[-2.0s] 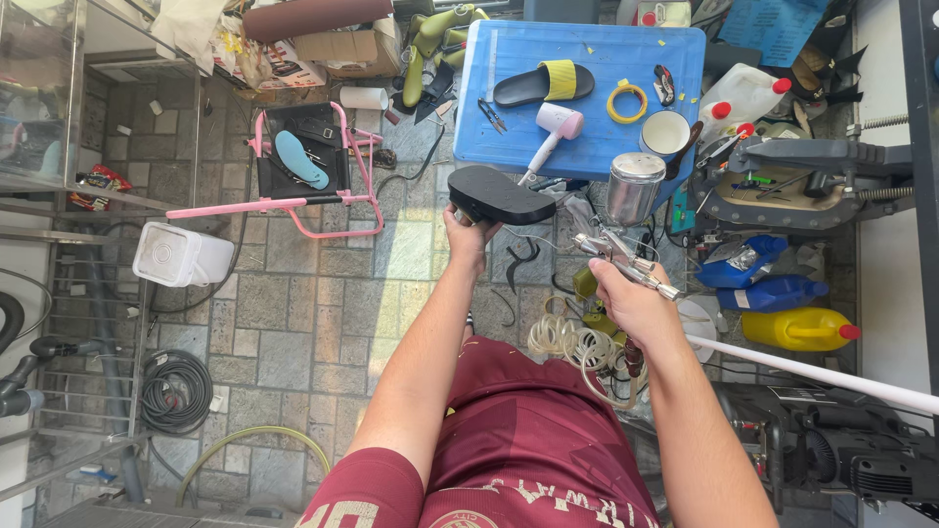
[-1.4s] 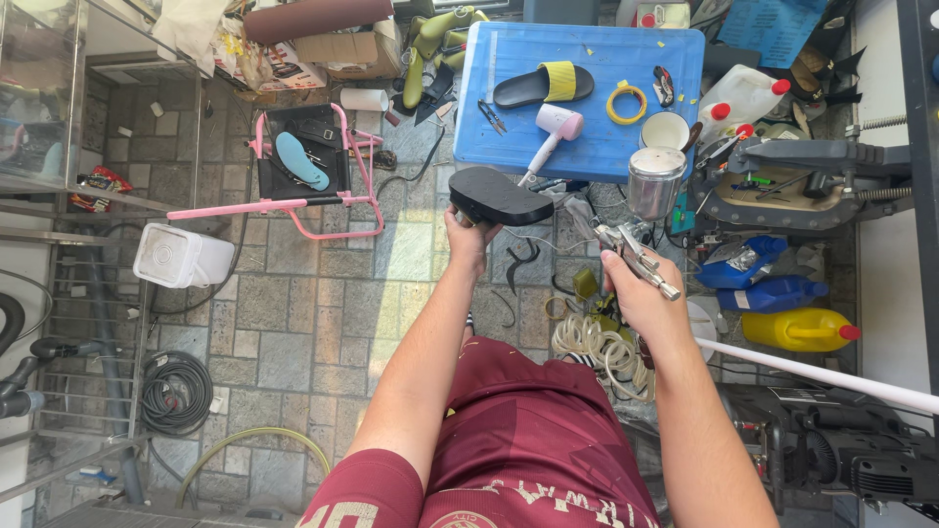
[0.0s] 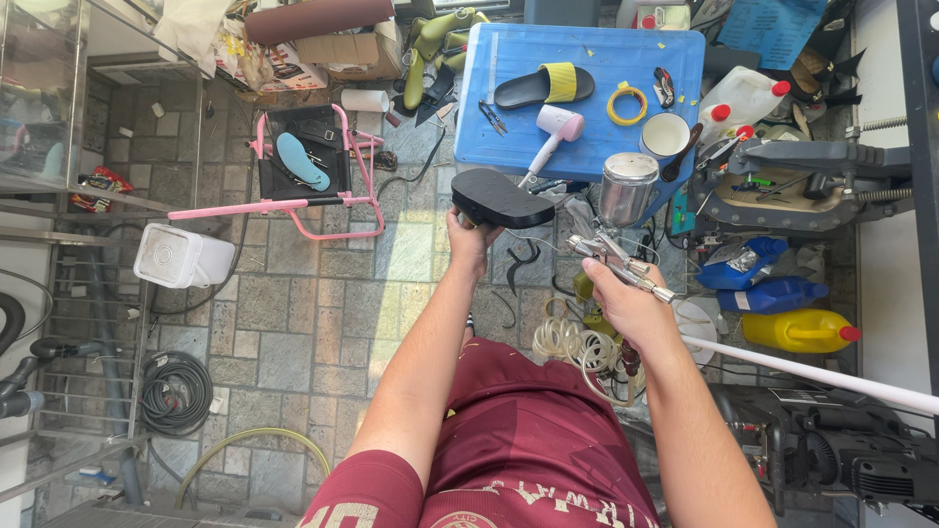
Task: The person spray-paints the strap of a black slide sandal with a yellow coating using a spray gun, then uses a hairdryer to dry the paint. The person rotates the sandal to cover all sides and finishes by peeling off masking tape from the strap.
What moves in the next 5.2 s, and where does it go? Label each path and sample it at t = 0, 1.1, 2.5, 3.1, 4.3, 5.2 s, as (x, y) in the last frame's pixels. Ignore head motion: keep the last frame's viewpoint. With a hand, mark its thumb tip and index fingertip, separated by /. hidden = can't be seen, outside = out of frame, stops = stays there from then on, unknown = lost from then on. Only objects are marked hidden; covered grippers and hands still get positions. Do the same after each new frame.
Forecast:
black slide sandal with yellow strap: (502, 199) (499, 199) (502, 227) stops
metal spray gun with paint cup: (619, 241) (611, 240) (645, 219) (609, 229) (613, 229) (585, 234)
left hand: (492, 225)/(463, 202) (490, 220)/(452, 203) (464, 211)/(451, 241) (473, 212)/(462, 251) stops
right hand: (589, 262)/(592, 283) (589, 260)/(593, 274) (618, 238)/(629, 248) (590, 245)/(595, 255) (589, 247)/(595, 255) (569, 253)/(575, 260)

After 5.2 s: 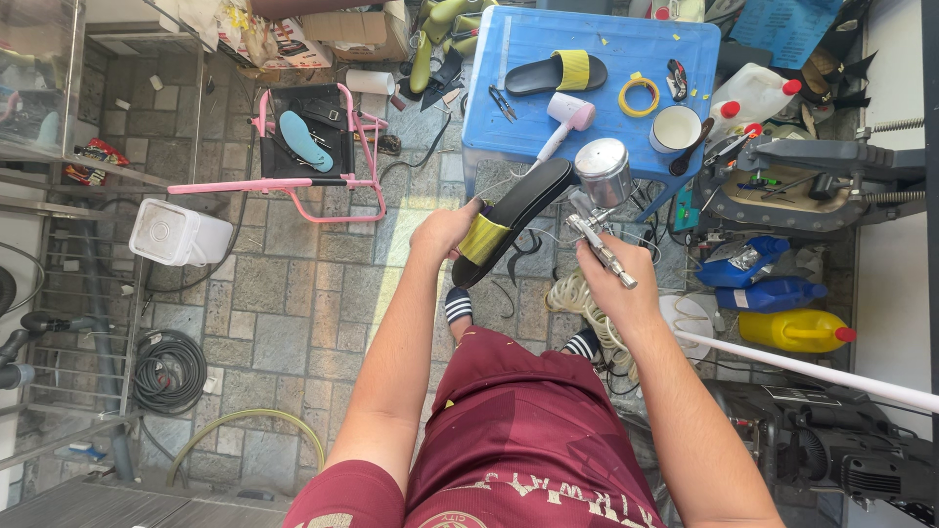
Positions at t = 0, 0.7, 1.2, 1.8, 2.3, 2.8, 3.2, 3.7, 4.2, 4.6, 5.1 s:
black slide sandal with yellow strap: (512, 220) (510, 221) (510, 222) (511, 216) (512, 216) (511, 216) (513, 217) (514, 217) (524, 210) (542, 226) (549, 235)
metal spray gun with paint cup: (599, 226) (603, 225) (635, 212) (590, 232) (578, 244) (584, 236) (596, 228) (599, 226) (582, 229) (565, 232) (583, 223)
left hand: (481, 202)/(465, 237) (477, 204)/(464, 236) (478, 204)/(464, 237) (480, 196)/(470, 233) (481, 195)/(471, 233) (481, 197)/(470, 232) (481, 200)/(470, 233) (481, 199)/(470, 236) (494, 203)/(481, 240) (520, 212)/(496, 261) (499, 265)/(541, 214)
right hand: (582, 244)/(587, 252) (578, 246)/(587, 261) (607, 226)/(610, 234) (571, 249)/(577, 258) (558, 266)/(567, 273) (564, 256)/(573, 269) (575, 248)/(581, 256) (580, 240)/(584, 248) (538, 259)/(544, 234) (536, 249)/(545, 244) (547, 246)/(558, 242)

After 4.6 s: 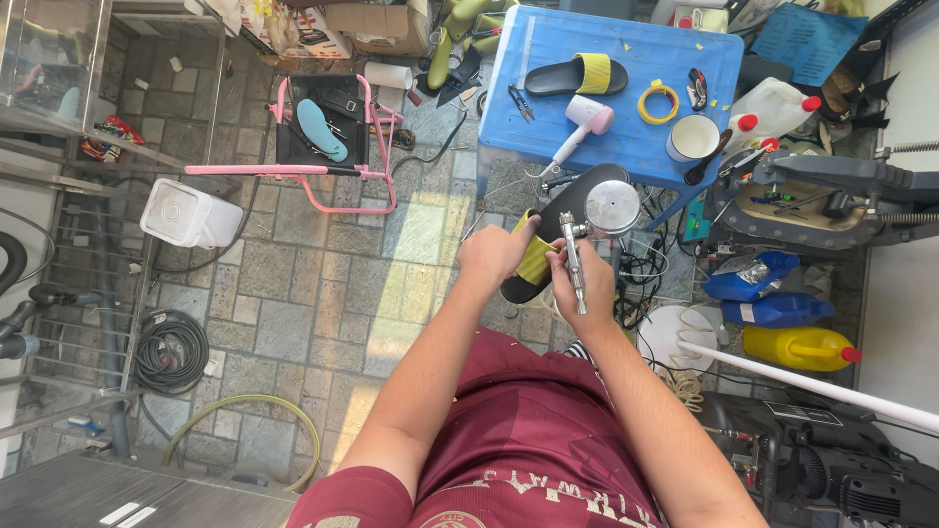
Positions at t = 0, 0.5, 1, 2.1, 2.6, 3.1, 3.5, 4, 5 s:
black slide sandal with yellow strap: (558, 232) (565, 242) (569, 238) (569, 202) (564, 198) (568, 203) stops
metal spray gun with paint cup: (581, 239) (600, 231) (624, 238) (620, 253) (608, 262) (619, 252) (629, 241) (618, 248) (618, 249)
left hand: (536, 217)/(509, 264) (512, 268)/(559, 220) (526, 254)/(557, 225) (527, 232)/(545, 193) (522, 231)/(540, 187) (526, 237)/(544, 190) stops
right hand: (550, 254)/(560, 250) (562, 252)/(573, 249) (589, 255)/(595, 253) (597, 269)/(606, 280) (588, 284)/(596, 297) (596, 271)/(610, 290) (606, 256)/(612, 261) (597, 265)/(603, 274) (593, 267)/(606, 288)

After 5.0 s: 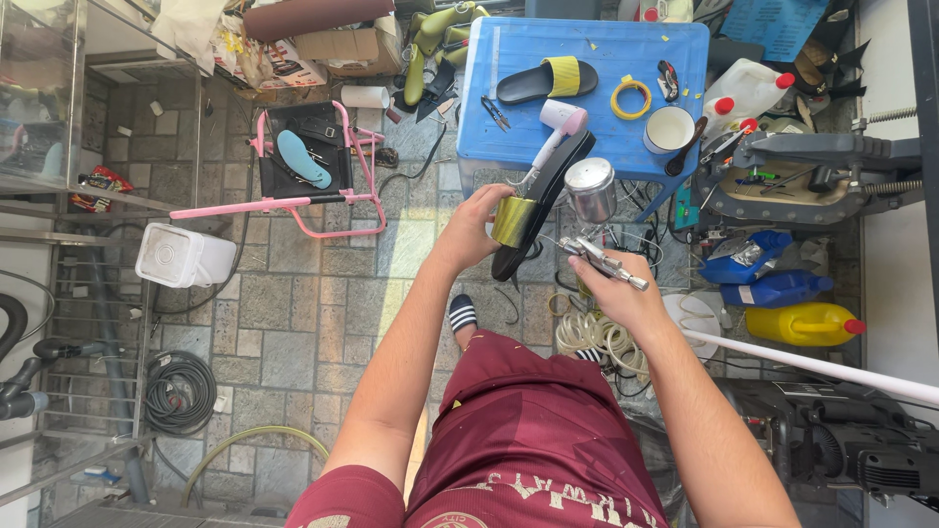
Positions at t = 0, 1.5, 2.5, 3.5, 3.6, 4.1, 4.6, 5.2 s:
black slide sandal with yellow strap: (538, 204) (520, 206) (516, 208) (514, 201) (514, 198) (506, 190) (507, 196) (511, 199)
metal spray gun with paint cup: (596, 241) (577, 256) (587, 241) (590, 247) (584, 248) (578, 258) (577, 255) (593, 232)
left hand: (507, 241)/(515, 192) (500, 233)/(498, 186) (499, 239)/(500, 193) (510, 207)/(500, 196) (509, 204)/(500, 192) (503, 195)/(492, 182) (504, 197)/(492, 187) (508, 202)/(497, 191)
right hand: (573, 262)/(589, 280) (564, 279)/(572, 286) (569, 260)/(581, 267) (581, 267)/(595, 274) (578, 272)/(590, 276) (572, 287)/(579, 285) (567, 284)/(576, 289) (572, 252)/(583, 254)

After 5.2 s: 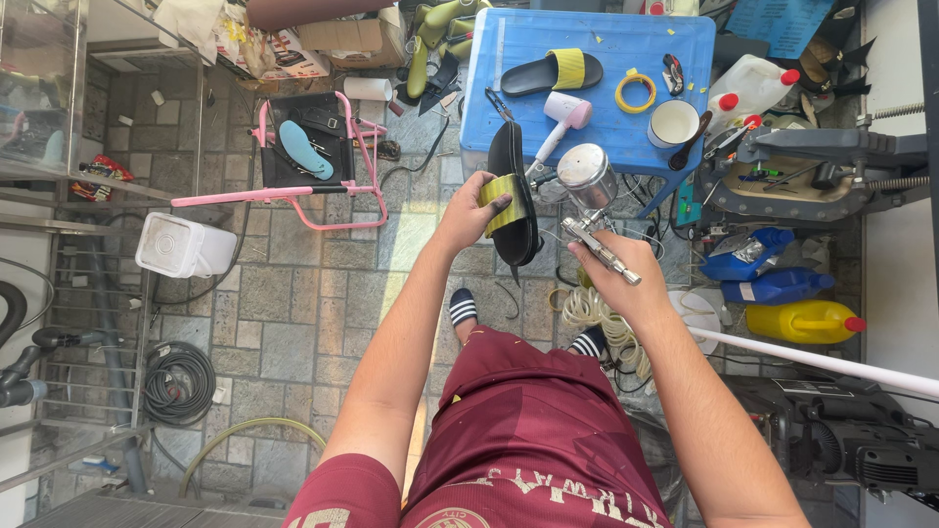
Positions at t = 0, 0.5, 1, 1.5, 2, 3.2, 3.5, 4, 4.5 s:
black slide sandal with yellow strap: (512, 194) (510, 194) (501, 213) (498, 213) (497, 212) (498, 227) (499, 223) (473, 217) (475, 219)
metal spray gun with paint cup: (594, 227) (583, 246) (602, 237) (590, 246) (582, 252) (602, 237) (599, 236) (625, 234) (650, 231)
left hand: (509, 196)/(498, 185) (508, 191)/(496, 181) (491, 178)/(481, 180) (482, 175)/(476, 180) (480, 172)/(471, 176) (482, 184)/(474, 205) (484, 182)/(475, 197) (495, 210)/(466, 179) (484, 232)/(469, 216)
right hand: (572, 248)/(584, 250) (571, 272)/(584, 281) (585, 257)/(589, 262) (579, 269)/(585, 274) (571, 277)/(580, 284) (582, 257)/(586, 258) (580, 256)/(586, 261) (594, 253)/(591, 255) (620, 247)/(611, 254)

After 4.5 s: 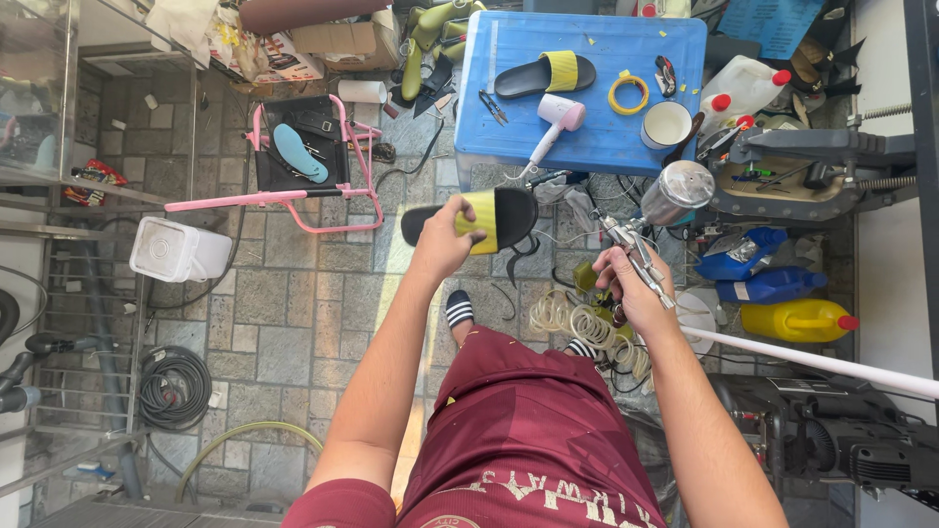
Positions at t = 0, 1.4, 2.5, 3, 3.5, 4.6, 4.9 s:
black slide sandal with yellow strap: (472, 221) (489, 222) stops
metal spray gun with paint cup: (646, 235) (586, 233) (601, 231) (599, 231) (578, 242) (621, 227) (616, 235)
left hand: (481, 234)/(466, 218) (478, 198)/(481, 192) (478, 206)/(482, 198) (478, 206)/(480, 198) (477, 205)/(479, 198) (476, 220)/(472, 212) (470, 217)/(465, 208)
right hand: (616, 251)/(607, 257) (562, 252)/(567, 258) (574, 251)/(582, 271) (575, 246)/(582, 250) (557, 262)/(567, 274) (594, 249)/(598, 257) (592, 249)/(601, 258)

